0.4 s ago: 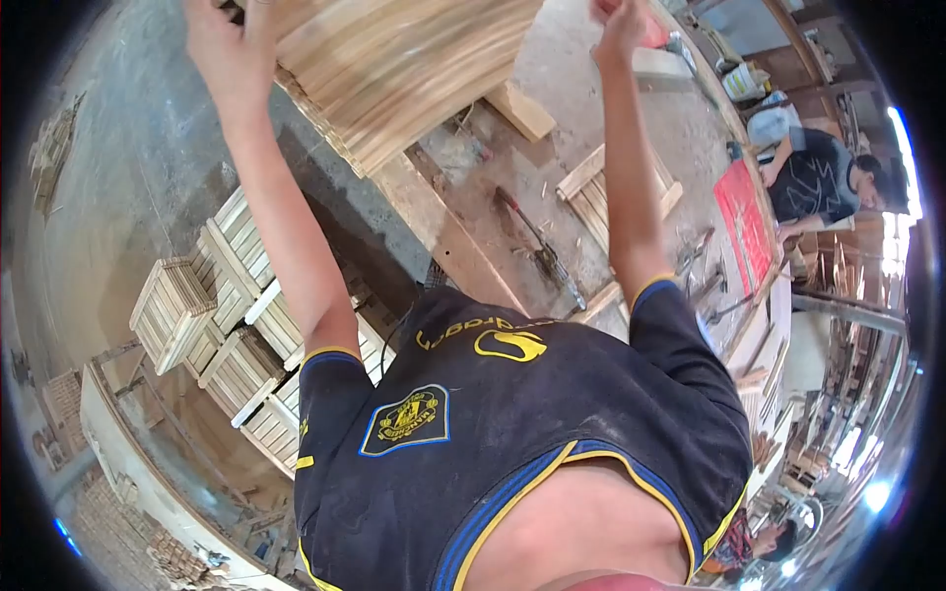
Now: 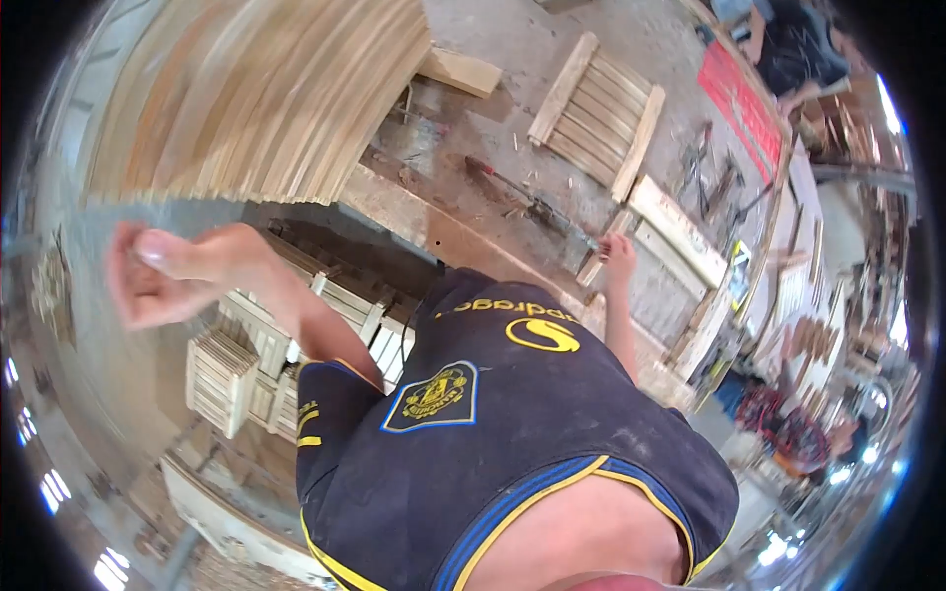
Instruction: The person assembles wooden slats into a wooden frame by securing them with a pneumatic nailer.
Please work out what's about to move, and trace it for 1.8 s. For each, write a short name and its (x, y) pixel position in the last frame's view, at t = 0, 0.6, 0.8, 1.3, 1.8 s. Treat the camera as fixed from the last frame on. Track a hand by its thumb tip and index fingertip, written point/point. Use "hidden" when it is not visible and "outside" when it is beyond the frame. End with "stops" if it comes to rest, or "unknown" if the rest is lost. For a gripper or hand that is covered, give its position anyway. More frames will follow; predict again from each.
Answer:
stack of slatted wooden panels: (259, 103) (259, 103) (259, 103) (259, 103) (123, 165)
left hand: (140, 236)/(119, 252) (234, 267)/(242, 251) (248, 300)/(257, 285) (151, 184)/(165, 165) (147, 160)/(167, 155)
right hand: (613, 234)/(607, 233) (569, 183)/(559, 186) (525, 146)/(511, 151) outside unknown

